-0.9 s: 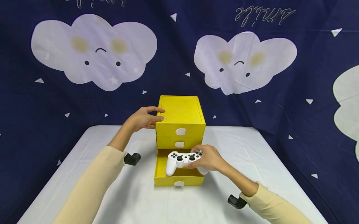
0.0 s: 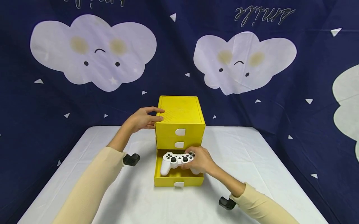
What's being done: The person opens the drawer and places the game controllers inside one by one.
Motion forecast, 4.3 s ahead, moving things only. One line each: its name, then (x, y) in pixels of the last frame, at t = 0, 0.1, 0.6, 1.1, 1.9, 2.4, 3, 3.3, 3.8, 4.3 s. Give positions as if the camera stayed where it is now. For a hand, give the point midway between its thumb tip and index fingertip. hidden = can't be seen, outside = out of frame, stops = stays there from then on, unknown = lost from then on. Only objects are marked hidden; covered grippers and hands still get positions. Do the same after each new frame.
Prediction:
right hand: (184, 161) (184, 162) (183, 163) (183, 165) (183, 165) (184, 163) (194, 166) (199, 170) stops

